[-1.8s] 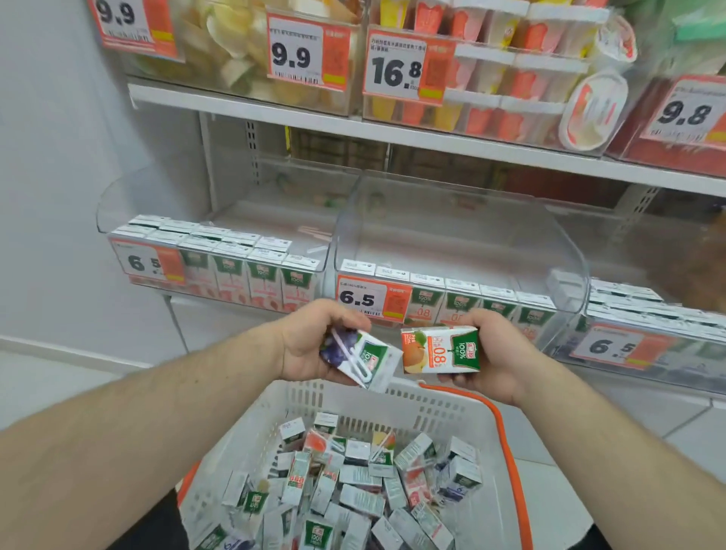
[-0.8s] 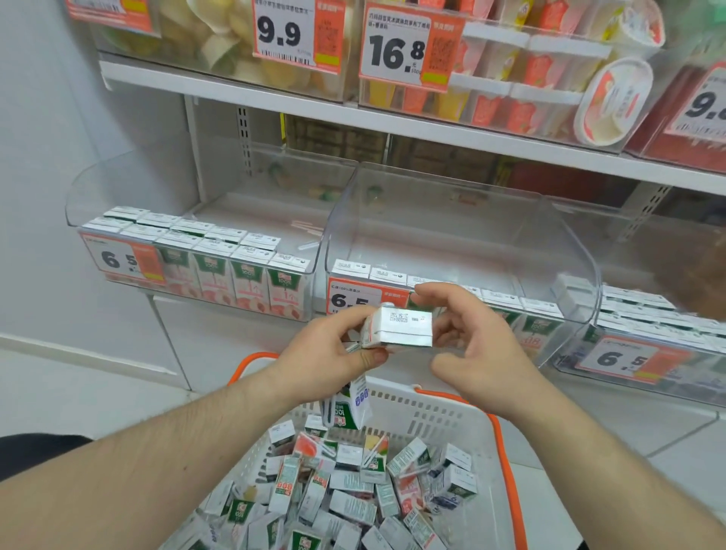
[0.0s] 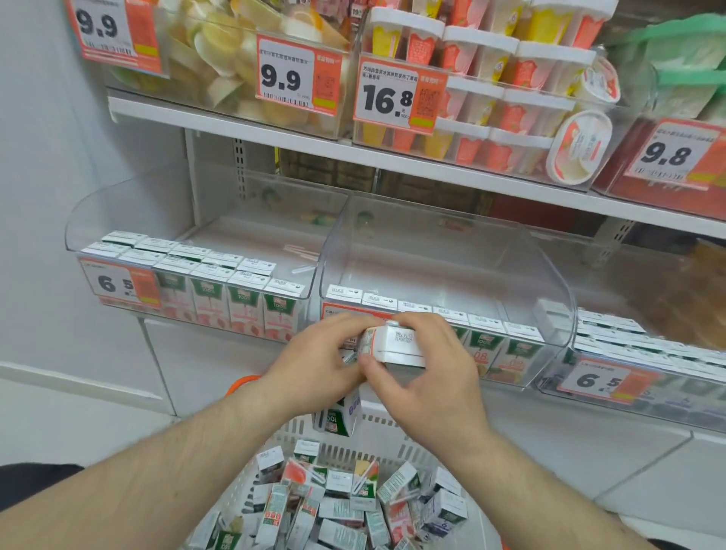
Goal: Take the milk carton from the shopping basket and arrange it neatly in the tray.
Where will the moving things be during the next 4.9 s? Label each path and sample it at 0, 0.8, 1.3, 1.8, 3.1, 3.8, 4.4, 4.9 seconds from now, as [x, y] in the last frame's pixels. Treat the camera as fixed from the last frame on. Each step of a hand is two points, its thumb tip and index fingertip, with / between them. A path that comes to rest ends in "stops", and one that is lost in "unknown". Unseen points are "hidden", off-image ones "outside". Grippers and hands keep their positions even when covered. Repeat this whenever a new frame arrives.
orange juice carton: [394, 347] [358, 268] [352, 284] stops
purple grape juice carton: [339, 413] [307, 360] [312, 360] [299, 317] [469, 345] [704, 299] [642, 332] hidden
left hand: [377, 360]/[398, 324] [323, 285]/[319, 280] [321, 287]/[319, 290] [287, 257]/[287, 262] [454, 368]/[472, 333] [625, 342]/[603, 295] [612, 342]/[590, 300] [613, 351]/[596, 300]
right hand: [362, 355]/[386, 316] [343, 261]/[360, 266] [349, 284]/[344, 300] [357, 246]/[364, 255] [455, 370]/[484, 293] [678, 294]/[725, 264] [630, 312]/[639, 320] [634, 312]/[651, 318]

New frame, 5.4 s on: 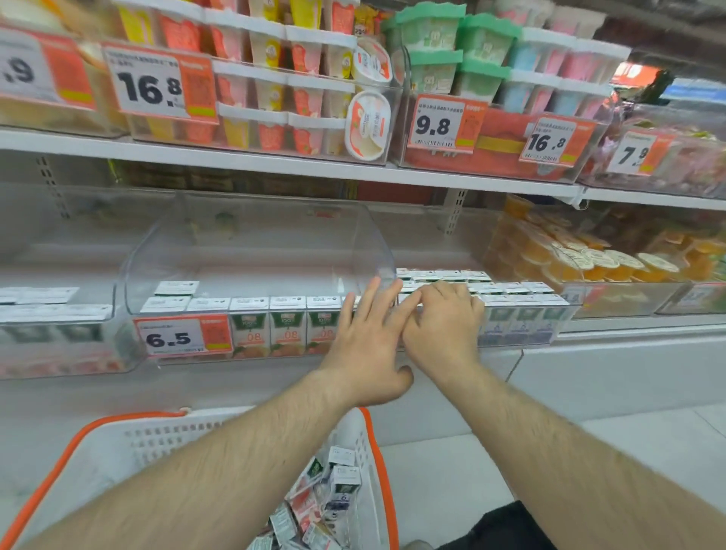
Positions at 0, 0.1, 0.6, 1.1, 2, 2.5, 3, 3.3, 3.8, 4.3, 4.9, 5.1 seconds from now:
pink peach juice carton: hidden hidden hidden hidden outside [265, 446] [234, 374] [230, 376] [164, 365] [100, 356] [52, 246] [63, 246]
purple grape juice carton: hidden hidden outside outside outside [158, 466] [93, 423] [74, 473] [29, 483] outside outside outside
left hand: [406, 366]/[417, 286] [383, 386]/[391, 302] [252, 470]/[252, 421] outside outside [176, 411]/[174, 418] [131, 382]/[146, 376] [153, 420]/[164, 411] [185, 389]/[184, 347] [126, 377]/[143, 328] outside/[0, 282] [20, 319]/[26, 301]
right hand: [415, 306]/[416, 314] [390, 322]/[391, 331] [297, 416]/[294, 426] [289, 545]/[294, 549] outside/[277, 518] [289, 446]/[264, 412] [247, 355]/[237, 350] [237, 357]/[228, 355] [188, 407]/[182, 320] [57, 395]/[105, 309] [52, 195]/[80, 229] [53, 212]/[80, 224]

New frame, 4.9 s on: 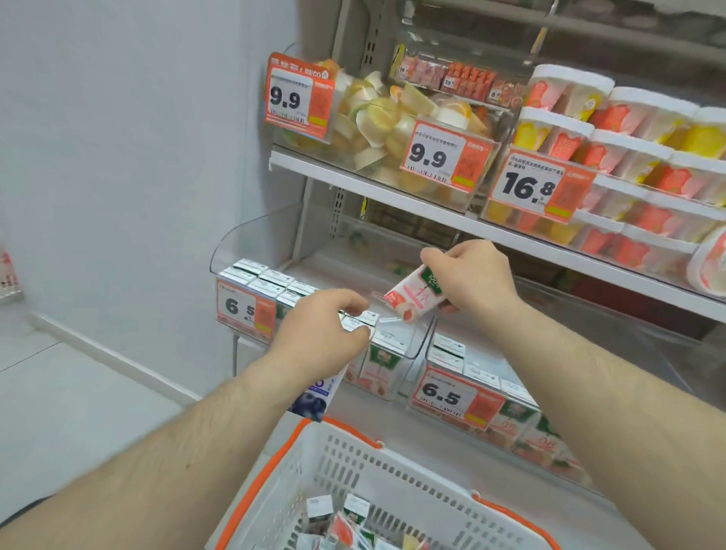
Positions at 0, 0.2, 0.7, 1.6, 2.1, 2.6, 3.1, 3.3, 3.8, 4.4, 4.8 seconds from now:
pink peach juice carton: [416, 293] [408, 290] [394, 329] stops
purple grape juice carton: [318, 397] [314, 399] [312, 397] [335, 382] [431, 448] [569, 467] outside outside outside outside hidden
left hand: [363, 326]/[368, 305] [364, 335]/[366, 320] [369, 337]/[363, 332] [357, 296]/[358, 308] [419, 348]/[417, 361] [543, 489]/[545, 435] [659, 500]/[690, 468] outside outside outside outside
right hand: [427, 253]/[429, 283] [406, 260]/[420, 274] [372, 318]/[375, 315] [374, 258]/[372, 285] [412, 419]/[417, 404] [549, 477]/[553, 435] [706, 502]/outside outside outside outside outside

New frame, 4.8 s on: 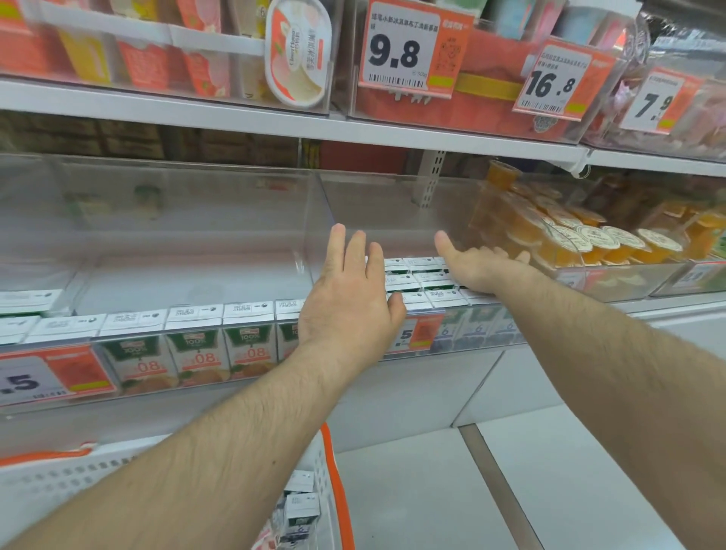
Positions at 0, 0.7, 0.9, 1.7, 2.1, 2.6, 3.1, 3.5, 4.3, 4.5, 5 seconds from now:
purple grape juice carton: [301, 513] [301, 513] [301, 513] hidden hidden [228, 476] [176, 465] [122, 452] [245, 376] [353, 364] [527, 243]
pink peach juice carton: hidden hidden hidden hidden outside [114, 494] outside outside [166, 437] [209, 417] [281, 384]
left hand: [401, 283]/[371, 232] [343, 378]/[359, 301] [280, 460]/[291, 368] outside outside [95, 476]/[115, 468] [35, 481]/[30, 491] [82, 519]/[107, 465] [212, 424]/[229, 406] [332, 401]/[347, 350] [355, 360]/[383, 285]
right hand: [439, 234]/[474, 251] [350, 334]/[386, 287] [277, 398]/[304, 332] [284, 537]/[279, 506] [286, 535]/[287, 500] [219, 494]/[221, 465] [142, 508]/[157, 394] [58, 507]/[66, 363] [175, 411]/[252, 314] [319, 373]/[348, 331] [516, 248]/[544, 220]

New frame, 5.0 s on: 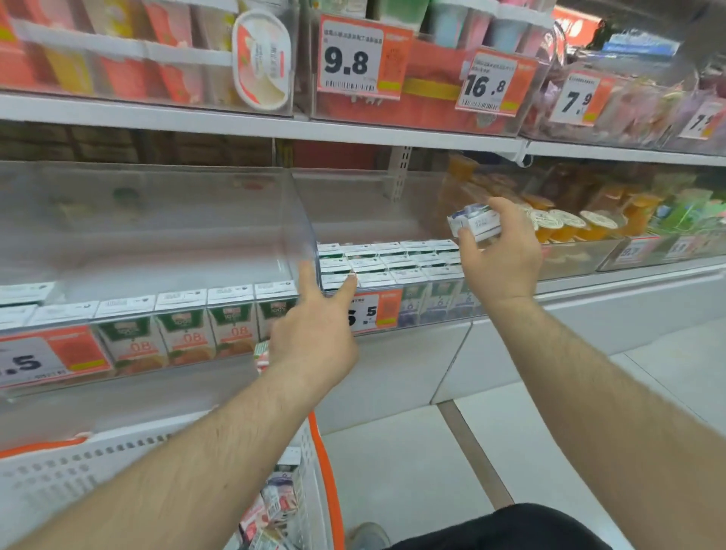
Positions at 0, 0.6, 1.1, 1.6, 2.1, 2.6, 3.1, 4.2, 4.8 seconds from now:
purple grape juice carton: [475, 223] [462, 238] hidden hidden hidden hidden hidden hidden hidden
pink peach juice carton: [263, 356] [264, 357] [265, 357] [233, 386] [185, 431] [134, 421] [52, 407] outside outside
left hand: [328, 332]/[351, 266] [329, 331]/[344, 271] [330, 333]/[346, 269] [317, 318]/[319, 277] [183, 339]/[196, 353] [105, 378]/[161, 376] [135, 420]/[95, 383] outside outside
right hand: [464, 227]/[486, 203] [454, 232]/[467, 235] [442, 233]/[471, 237] [394, 262]/[426, 269] [172, 419]/[183, 377] [162, 444]/[129, 398] [140, 415]/[130, 387] outside outside

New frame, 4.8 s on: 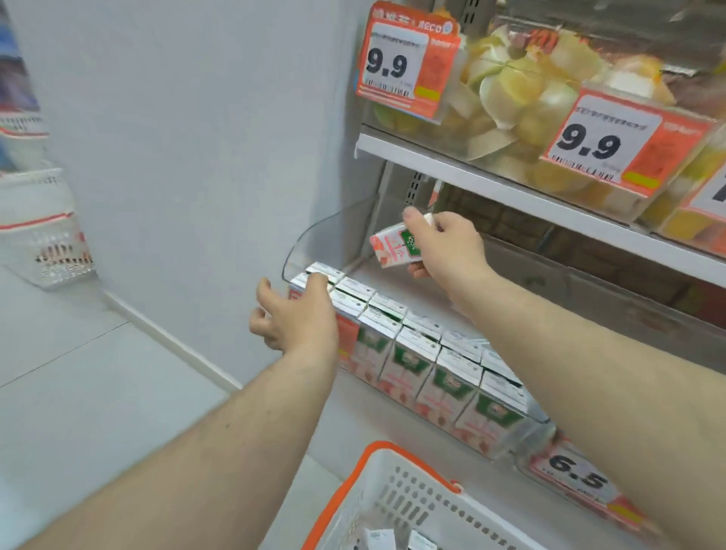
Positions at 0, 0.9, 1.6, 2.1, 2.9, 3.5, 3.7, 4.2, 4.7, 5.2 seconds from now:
pink peach juice carton: [402, 243] [339, 265] [336, 263] [368, 259] [335, 263] [340, 265] stops
left hand: [318, 276]/[269, 277] [324, 291]/[274, 277] [330, 286]/[273, 272] [330, 288]/[274, 272] [330, 287]/[275, 275] [441, 385]/[437, 366] [469, 487]/[474, 476] outside outside outside
right hand: [408, 206]/[412, 237] [348, 271]/[341, 279] [337, 263]/[343, 281] [390, 240]/[377, 261] [342, 263]/[362, 282] [443, 340]/[446, 352] [470, 457]/[475, 471] outside outside outside

